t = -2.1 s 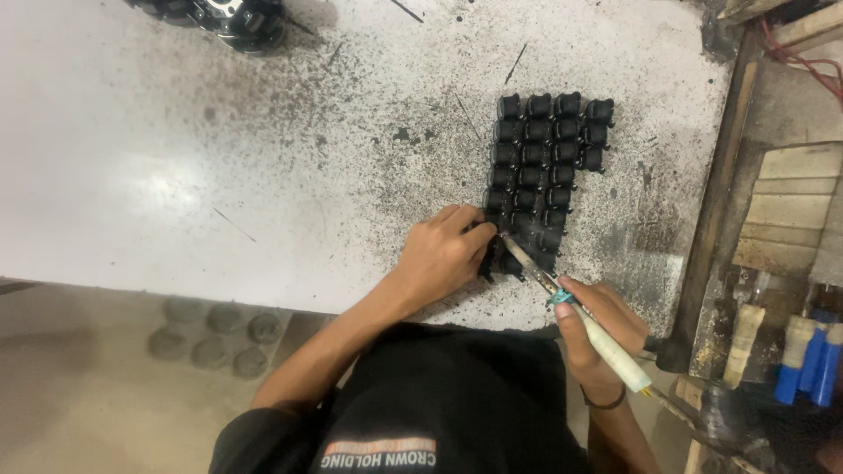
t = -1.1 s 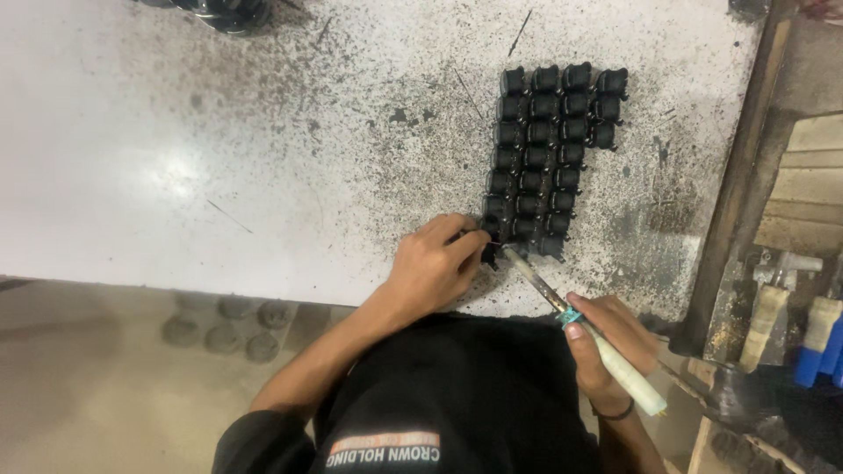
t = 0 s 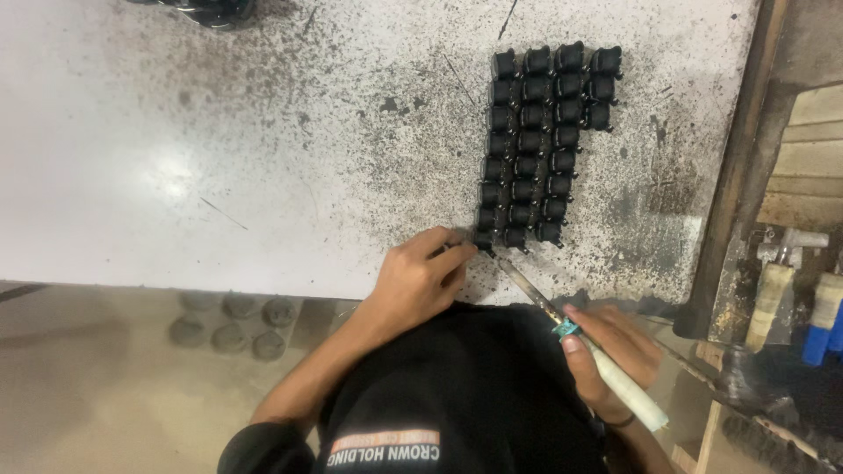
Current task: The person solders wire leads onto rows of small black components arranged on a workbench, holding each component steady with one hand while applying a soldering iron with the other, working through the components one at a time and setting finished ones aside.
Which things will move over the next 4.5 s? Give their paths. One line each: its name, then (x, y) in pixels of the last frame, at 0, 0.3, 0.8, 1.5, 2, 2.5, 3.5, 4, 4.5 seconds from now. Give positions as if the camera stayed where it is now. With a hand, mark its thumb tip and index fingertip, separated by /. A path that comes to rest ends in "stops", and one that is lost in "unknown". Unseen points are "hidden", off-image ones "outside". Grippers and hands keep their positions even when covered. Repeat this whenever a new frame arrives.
white soldering iron with teal collar: (580, 340) (571, 335) (564, 337) (565, 324) (552, 329) (566, 322) (565, 324) (566, 324) (594, 316)
left hand: (460, 268)/(471, 251) (472, 263)/(480, 249) (478, 265)/(484, 251) (466, 252)/(478, 236) (473, 257)/(481, 237) (470, 255)/(486, 237) (475, 256)/(485, 239) (475, 250)/(483, 237) (483, 245)/(486, 237)
right hand: (572, 338)/(574, 309) (555, 327)/(558, 300) (547, 324)/(554, 300) (554, 322)/(556, 298) (539, 321)/(540, 297) (556, 319)/(558, 289) (555, 320)/(559, 289) (552, 319)/(558, 290) (587, 311)/(590, 289)

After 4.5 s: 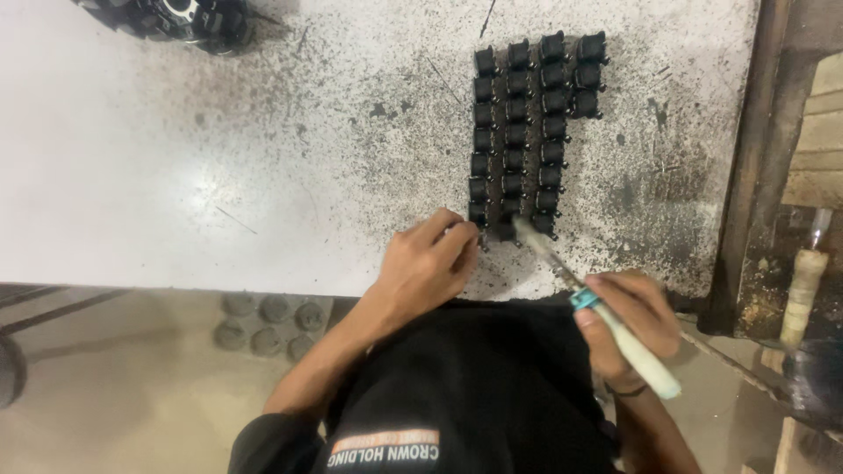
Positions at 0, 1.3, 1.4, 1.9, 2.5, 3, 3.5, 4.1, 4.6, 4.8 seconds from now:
white soldering iron with teal collar: (594, 309) (570, 283) (567, 285) (564, 287) (563, 292) (612, 267) (569, 259) stops
thin piece of solder wire: hidden (488, 212) (487, 211) (487, 210) (488, 210) (485, 200) (482, 189) stops
left hand: (473, 240)/(474, 232) (477, 225)/(479, 211) (474, 228)/(481, 212) (476, 220)/(479, 211) (480, 220)/(480, 209) (467, 235)/(471, 225) (464, 200)/(473, 187) (471, 198)/(476, 187) stops
right hand: (587, 305)/(590, 282) (562, 283)/(564, 256) (559, 285)/(562, 257) (559, 290)/(564, 259) (558, 293)/(565, 261) (605, 271)/(610, 242) (557, 263)/(570, 238) stops

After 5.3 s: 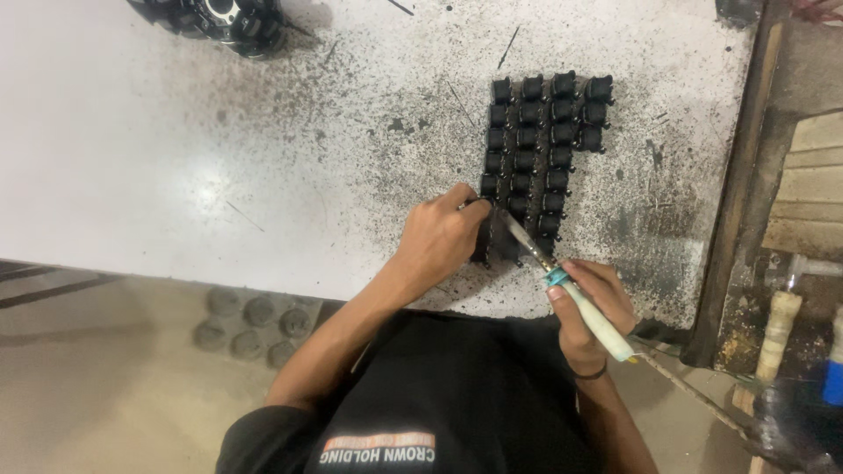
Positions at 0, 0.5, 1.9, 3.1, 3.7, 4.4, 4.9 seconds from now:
white soldering iron with teal collar: (565, 286) (567, 282) (568, 255) (569, 254) (600, 238) (568, 232) (573, 230)
thin piece of solder wire: (493, 207) (492, 205) (499, 182) (499, 178) (502, 166) (505, 153) (504, 159)
left hand: (474, 217)/(484, 207) (483, 215)/(484, 208) (481, 194)/(492, 185) (486, 189)/(492, 185) (476, 158)/(497, 159) (488, 167)/(489, 164) (482, 171)/(500, 161)
right hand: (558, 287)/(571, 263) (552, 286)/(564, 261) (564, 259)/(572, 237) (565, 259)/(576, 237) (597, 243)/(604, 219) (562, 236)/(574, 215) (569, 230)/(577, 209)

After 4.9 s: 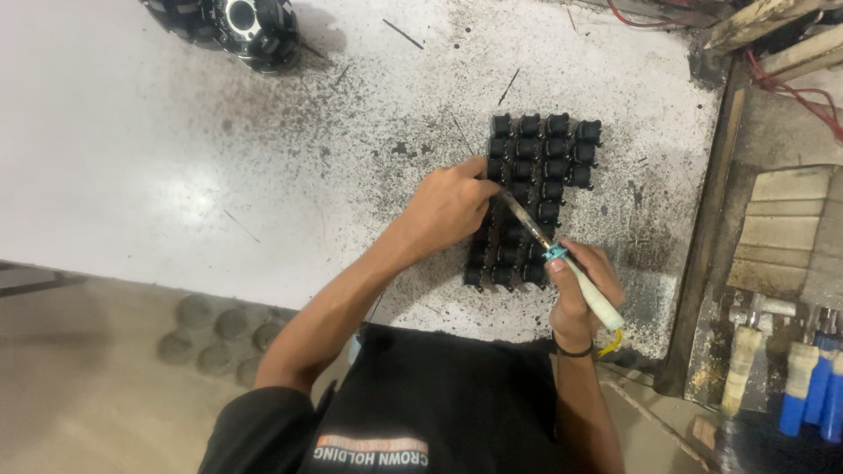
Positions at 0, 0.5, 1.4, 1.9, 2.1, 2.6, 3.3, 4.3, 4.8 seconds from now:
white soldering iron with teal collar: (561, 259) (565, 261) (590, 248) (566, 238) stops
thin piece of solder wire: (499, 188) (500, 186) (499, 180) (505, 155) stops
left hand: (479, 197)/(495, 190) (480, 195)/(485, 194) (485, 183)/(488, 180) (481, 157)/(506, 142) (482, 175)/(491, 167) (489, 167)/(493, 164) stops
right hand: (558, 259)/(565, 240) (562, 262)/(569, 242) (586, 251)/(591, 232) (565, 244)/(574, 225) (558, 240)/(568, 221) stops

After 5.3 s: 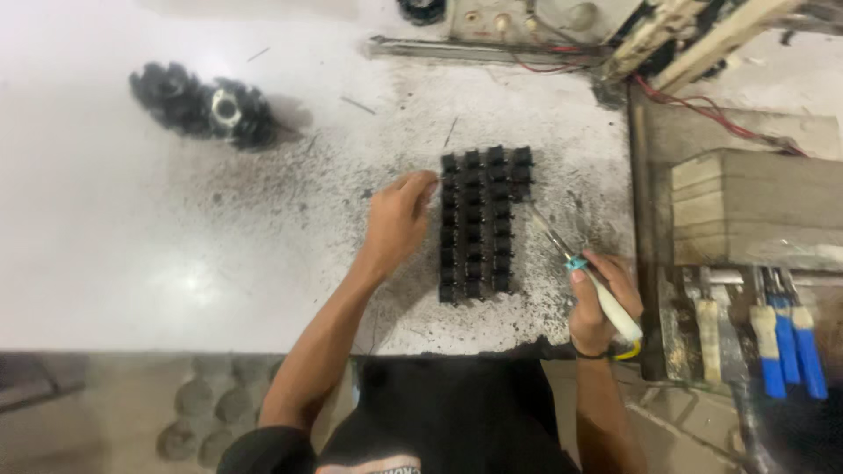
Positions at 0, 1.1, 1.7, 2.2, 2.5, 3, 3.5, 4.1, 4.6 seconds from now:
white soldering iron with teal collar: (585, 274) (737, 325) stops
blue soldering iron with blue collar: (785, 332) (785, 332) (773, 327) (812, 405) (803, 385) outside (839, 433) (833, 331) (835, 333)
blue soldering iron with short cream tape wrap: (805, 334) (805, 334) (805, 334) (805, 334) (805, 334) (805, 334) (805, 334) (805, 334) (780, 439)
thin piece of solder wire: hidden hidden hidden hidden hidden (460, 224) (504, 362) (521, 362) (524, 365)
left hand: (429, 185)/(437, 174) (439, 205)/(448, 203) (444, 209)/(450, 203) (441, 212)/(449, 207) (444, 211)/(453, 205) (449, 224)/(459, 217) (494, 355)/(502, 356) (515, 359)/(521, 359) (516, 361)/(522, 359)
right hand: (579, 273)/(588, 255) (752, 346)/(766, 333) (764, 316)/(792, 310) (804, 415)/(835, 422) (787, 391)/(820, 395) outside (818, 452)/outside (818, 330)/outside (757, 425)/(798, 452)

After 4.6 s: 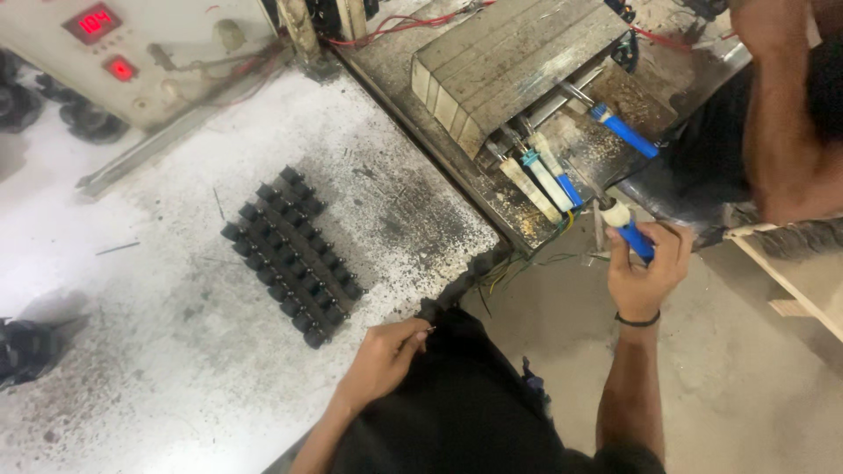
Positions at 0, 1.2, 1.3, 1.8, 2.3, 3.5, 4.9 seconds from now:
blue soldering iron with long cream tape wrap: (552, 163) (609, 226) (580, 252) (381, 240) (340, 172) (360, 185) (356, 185)
blue soldering iron with short cream tape wrap: (626, 226) (587, 144) (587, 144) (587, 144) (587, 144) hidden hidden
thin piece of solder wire: (429, 330) (425, 327) (433, 324) (389, 255) (265, 219) (258, 203) (258, 205)
left hand: (420, 334)/(426, 327) (421, 330)/(427, 326) (427, 326)/(435, 324) (391, 257)/(400, 245) (240, 238)/(259, 224) (249, 214)/(253, 204) (252, 212)/(255, 208)
right hand: (609, 228)/(641, 226) (606, 235)/(626, 230) (578, 268)/(600, 256) (408, 342)/(401, 314) (327, 185)/(308, 159) (334, 183)/(328, 175) (329, 181)/(323, 176)

